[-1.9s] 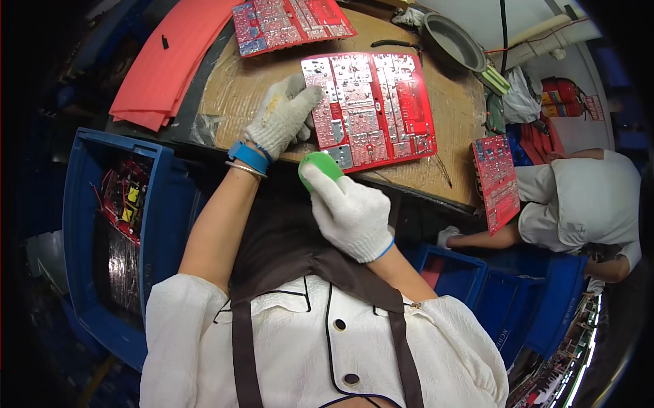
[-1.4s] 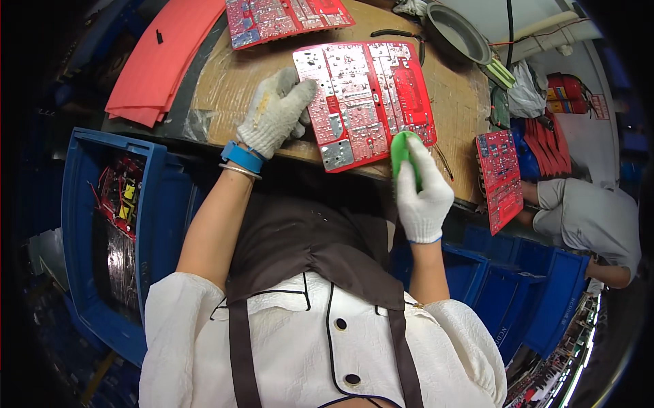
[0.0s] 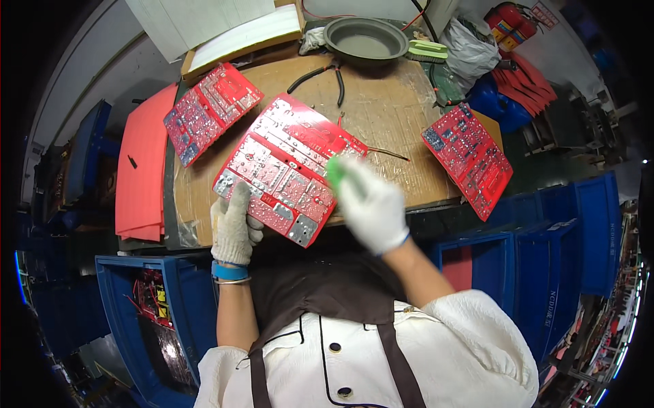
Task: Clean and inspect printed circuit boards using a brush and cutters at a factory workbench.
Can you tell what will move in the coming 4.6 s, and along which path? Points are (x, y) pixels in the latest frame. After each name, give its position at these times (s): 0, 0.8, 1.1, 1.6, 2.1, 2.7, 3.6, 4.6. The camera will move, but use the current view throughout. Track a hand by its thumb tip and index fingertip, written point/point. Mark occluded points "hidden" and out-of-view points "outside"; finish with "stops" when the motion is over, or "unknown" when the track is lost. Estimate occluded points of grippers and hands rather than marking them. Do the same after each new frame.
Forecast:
red printed circuit board: (291, 168) (282, 171) (285, 169) (289, 167) (293, 167) (289, 169) (292, 167) (261, 184)
green scrub brush: (344, 177) (318, 138) (328, 111) (352, 23) (371, 34) (314, 118) (312, 90) (259, 202)
left hand: (237, 180)/(249, 198) (242, 180)/(255, 199) (244, 183)/(256, 201) (243, 180)/(257, 199) (233, 188)/(258, 198) (243, 177)/(253, 179) (248, 180)/(260, 185) (203, 222)/(238, 186)
right hand: (340, 183)/(337, 163) (317, 157)/(311, 138) (322, 124)/(317, 107) (345, 13)/(357, 4) (356, 36)/(358, 30) (296, 128)/(290, 113) (305, 80)/(304, 72) (262, 201)/(244, 185)

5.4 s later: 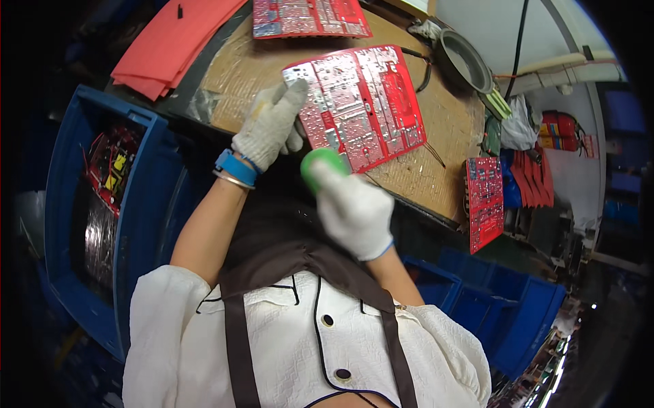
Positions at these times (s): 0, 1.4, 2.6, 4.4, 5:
green scrub brush: (324, 172) (372, 171) (404, 97) (354, 221) (345, 214)
left hand: (307, 80)/(307, 105) (315, 89)/(305, 108) (324, 92)/(313, 106) stops
right hand: (338, 178)/(332, 156) (373, 185)/(372, 160) (402, 94)/(413, 77) (352, 226)/(363, 187) (343, 216)/(353, 174)

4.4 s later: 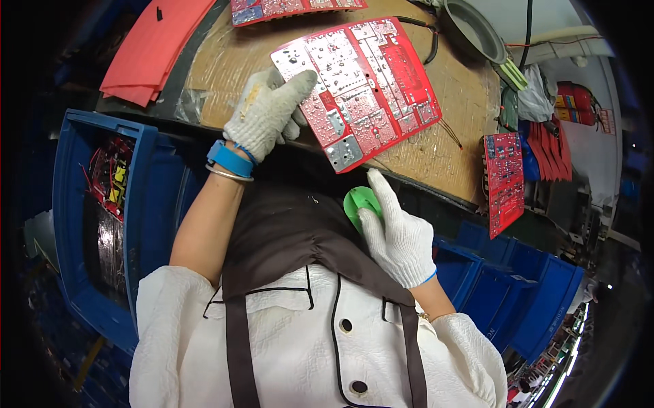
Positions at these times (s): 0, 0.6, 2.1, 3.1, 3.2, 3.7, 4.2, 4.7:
red printed circuit board: (359, 91) (359, 90) (361, 85) (357, 84) (395, 87) (349, 96) (336, 99) (331, 99)
green scrub brush: (363, 209) (354, 202) (403, 95) (430, 79) (440, 133) (353, 153) (372, 129) (386, 87)
left hand: (315, 74)/(304, 91) (313, 74)/(304, 92) (316, 78)/(310, 91) (311, 72)/(310, 85) (338, 71)/(329, 74) (302, 105)/(297, 100) (283, 106)/(278, 113) (284, 109)/(276, 116)
right hand: (362, 214)/(371, 172) (351, 204)/(359, 158) (367, 110)/(368, 85) (438, 66)/(438, 53) (439, 109)/(442, 91) (348, 167)/(351, 137) (368, 145)/(370, 113) (391, 89)/(394, 66)

